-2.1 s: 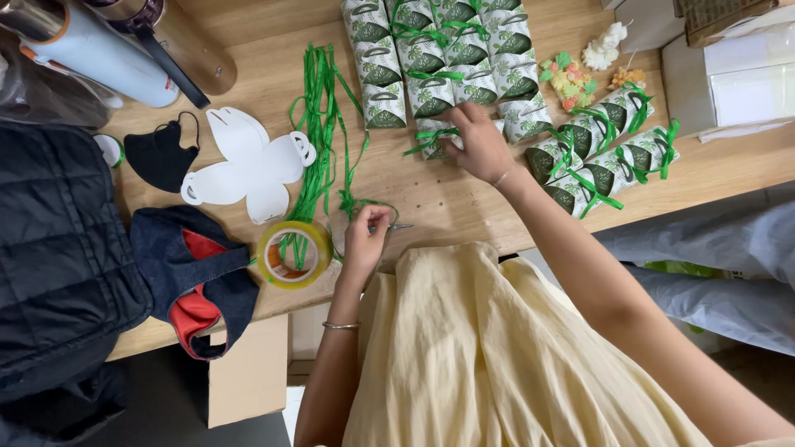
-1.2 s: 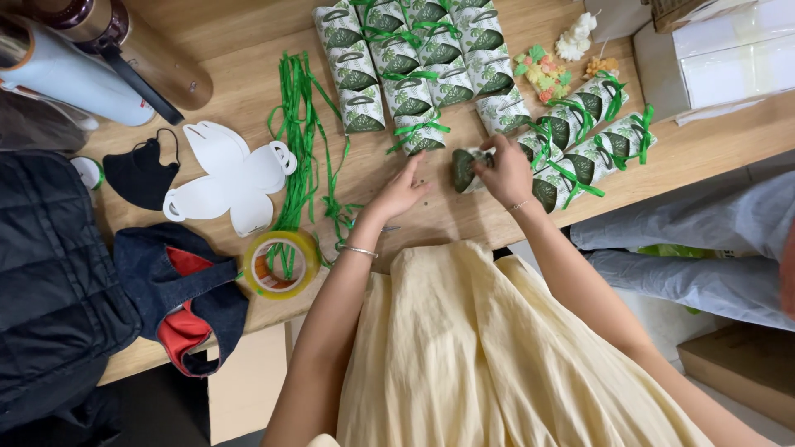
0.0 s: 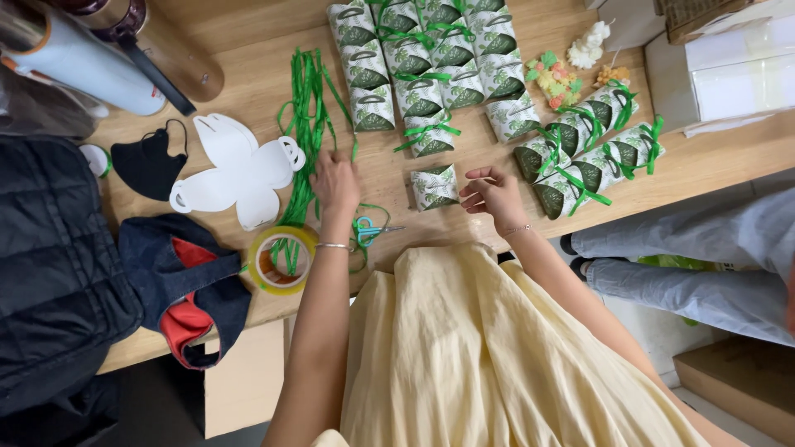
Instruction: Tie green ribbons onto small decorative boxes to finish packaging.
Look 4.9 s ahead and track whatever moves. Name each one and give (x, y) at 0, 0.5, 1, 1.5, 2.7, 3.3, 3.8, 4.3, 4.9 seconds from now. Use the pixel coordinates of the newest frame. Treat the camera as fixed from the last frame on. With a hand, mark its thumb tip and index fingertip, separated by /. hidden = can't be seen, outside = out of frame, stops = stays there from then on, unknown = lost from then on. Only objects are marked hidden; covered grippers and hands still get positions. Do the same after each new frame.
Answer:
small green and white patterned gift box: (434, 187) (434, 187) (434, 187) (434, 187) (453, 185) (456, 190) (447, 186) stops
green ribbon strand: (350, 155) (446, 203) (483, 201) (491, 197) (460, 235) (461, 221) (450, 193) (444, 181) (443, 184)
left hand: (356, 165)/(341, 157) (460, 219)/(453, 218) (464, 230)/(454, 226) (453, 228)/(445, 224) (447, 192)/(445, 186) (444, 193)/(446, 187) (432, 179)/(427, 178) (402, 138)/(405, 145) (383, 131)/(392, 135)
right hand: (473, 183)/(470, 176) (450, 186)/(438, 178) (513, 159)/(508, 146) (539, 150)/(534, 144) (460, 195)/(457, 197) (458, 195)/(450, 196) (467, 198)/(460, 191) (477, 193)/(471, 186) (463, 212)/(466, 213)

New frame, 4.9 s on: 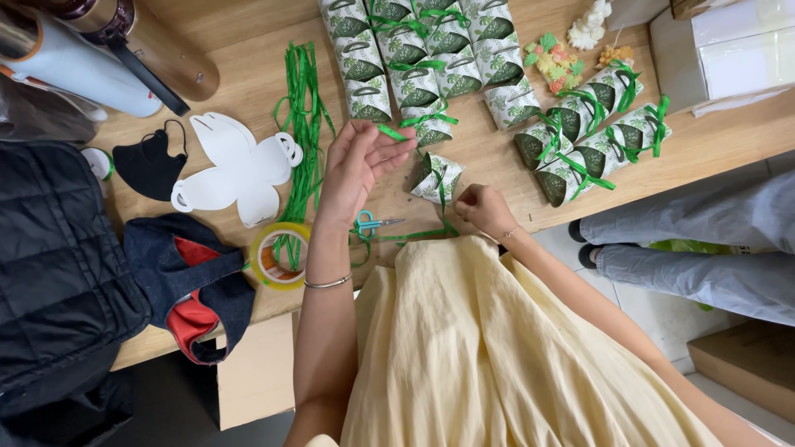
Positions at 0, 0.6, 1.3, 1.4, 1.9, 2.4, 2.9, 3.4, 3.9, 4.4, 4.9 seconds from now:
green ribbon strand: (435, 178) (428, 178) (427, 180) (427, 180) (424, 179) (421, 177) (424, 173) (457, 158) (450, 158) (441, 153) (443, 149)
left hand: (368, 129)/(378, 132) (391, 151)/(381, 126) (387, 146)/(381, 130) (386, 147)/(381, 130) (391, 151)/(385, 134) (390, 146)/(387, 132) (383, 132)/(383, 128) (453, 162)/(451, 157) (447, 159)/(445, 157) (439, 151)/(434, 145) (441, 151)/(436, 144)
right hand: (458, 204)/(461, 205) (446, 220)/(464, 204) (440, 230)/(451, 205) (443, 214)/(454, 205) (433, 218)/(439, 210) (429, 224)/(434, 217) (469, 201)/(472, 184) (475, 160)/(472, 151) (467, 150)/(462, 137) (468, 142)/(459, 137) (443, 175)/(444, 157)

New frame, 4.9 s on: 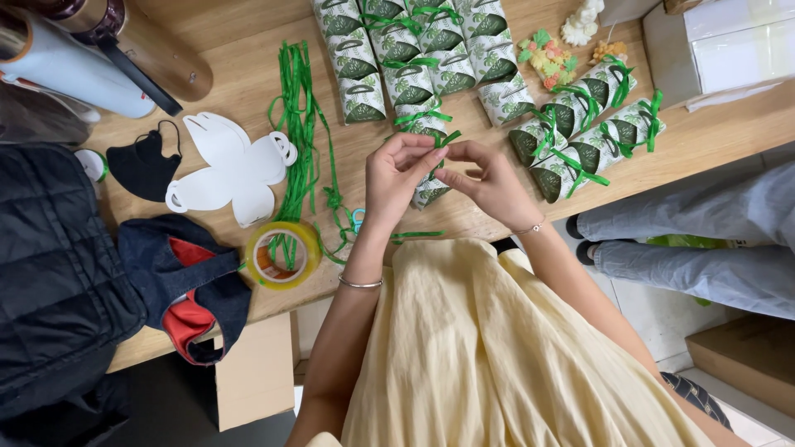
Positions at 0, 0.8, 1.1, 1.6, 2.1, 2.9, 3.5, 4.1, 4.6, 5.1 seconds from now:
green ribbon strand: (441, 149) (435, 168) (443, 160) (448, 168) (441, 172) (445, 182) (440, 169) (429, 179) (428, 176) (425, 182)
left hand: (439, 151)/(434, 144) (442, 157)/(437, 150) (448, 164)/(440, 141) (437, 183)/(426, 177) (436, 177)/(428, 168) (436, 178)/(430, 172) (423, 169)/(417, 160) (342, 187)/(346, 179) (346, 190)/(346, 184) (423, 186)/(423, 171)
right hand: (441, 175)/(441, 157) (440, 177)/(431, 169) (442, 175)/(435, 175) (448, 176)/(449, 175) (440, 187)/(438, 162) (459, 184)/(457, 172) (467, 160)/(460, 163) (526, 167)/(521, 168) (528, 165)/(523, 172) (432, 195)/(437, 188)

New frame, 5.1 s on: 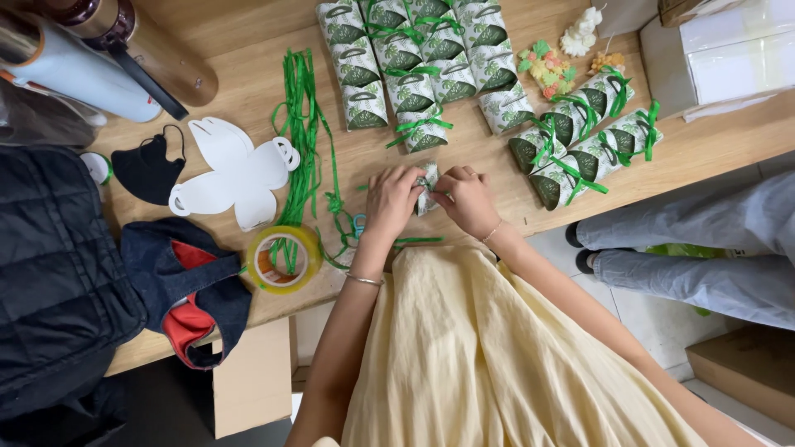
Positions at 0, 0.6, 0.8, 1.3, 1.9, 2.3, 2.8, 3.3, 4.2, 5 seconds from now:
left hand: (423, 189)/(423, 174) (414, 189)/(404, 198) (411, 181)/(418, 189) (423, 186)/(428, 180) (427, 189)/(422, 181) (432, 194)/(427, 186) (427, 181)/(415, 178) (424, 194)/(417, 189) (417, 186)/(420, 193) (418, 190)/(420, 184)
right hand: (432, 197)/(437, 190) (452, 191)/(455, 189) (451, 183)/(447, 186) (441, 177)/(436, 179) (436, 183)/(437, 176) (434, 192)/(428, 184) (428, 190)/(433, 173) (434, 188)/(432, 181) (427, 196)/(430, 186) (428, 195)/(432, 190)

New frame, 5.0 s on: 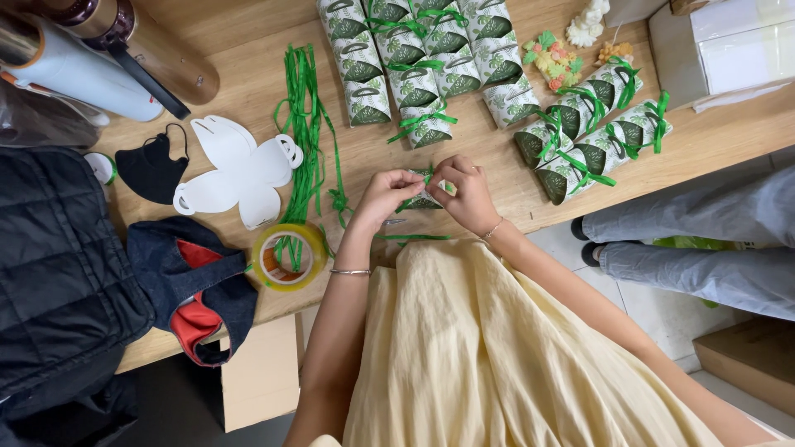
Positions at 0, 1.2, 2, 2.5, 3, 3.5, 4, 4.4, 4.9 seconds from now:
small green and white patterned gift box: (422, 191) (422, 191) (475, 166) (466, 145) (457, 136) (452, 77) (463, 85) stops
small green and white patterned gift box: (457, 75) (457, 75) (457, 75) (455, 80) (451, 31) (423, 182) (456, 170) (455, 178) (457, 182)
green ribbon strand: (424, 183) (423, 186) (477, 163) (467, 145) (461, 129) (449, 67) (461, 71) stops
left hand: (421, 185)/(423, 180) (407, 185)/(398, 178) (417, 134)/(412, 125) (453, 84)/(448, 62) (434, 39)/(422, 35) (419, 182)/(408, 175) (453, 177)/(448, 171) (404, 197)/(389, 183) (352, 189)/(339, 186)
right hand: (431, 191)/(435, 186) (451, 176)/(452, 162) (486, 162)/(484, 154) (478, 150)/(476, 143) (475, 137)/(470, 128) (461, 67)/(460, 60) (473, 159)/(471, 122) (468, 189)/(461, 160) (463, 194)/(463, 162)

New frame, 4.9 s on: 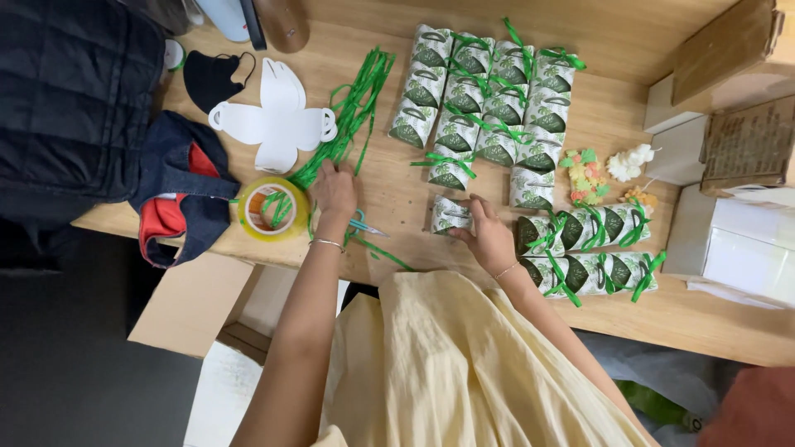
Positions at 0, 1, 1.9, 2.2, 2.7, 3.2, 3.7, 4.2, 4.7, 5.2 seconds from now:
green ribbon strand: (360, 159) (478, 240) (458, 252) (462, 254) (467, 250) (455, 212) (462, 211) (471, 206) (480, 202) (460, 200)
left hand: (358, 180)/(348, 171) (418, 262)/(416, 262) (445, 228)/(448, 209) (451, 220)/(449, 213) (449, 214)/(444, 211) (406, 170)/(409, 176) (447, 193)/(448, 173) (468, 191)/(468, 188) (478, 212)/(476, 207) (462, 197)/(465, 189)
right hand: (451, 230)/(464, 203) (533, 210)/(526, 196) (481, 231)/(475, 231) (456, 224)/(454, 229) (461, 222)/(456, 222) (495, 237)/(491, 235) (504, 230)/(496, 216) (494, 202)/(484, 203) (490, 189)/(484, 189) (462, 208)/(457, 200)

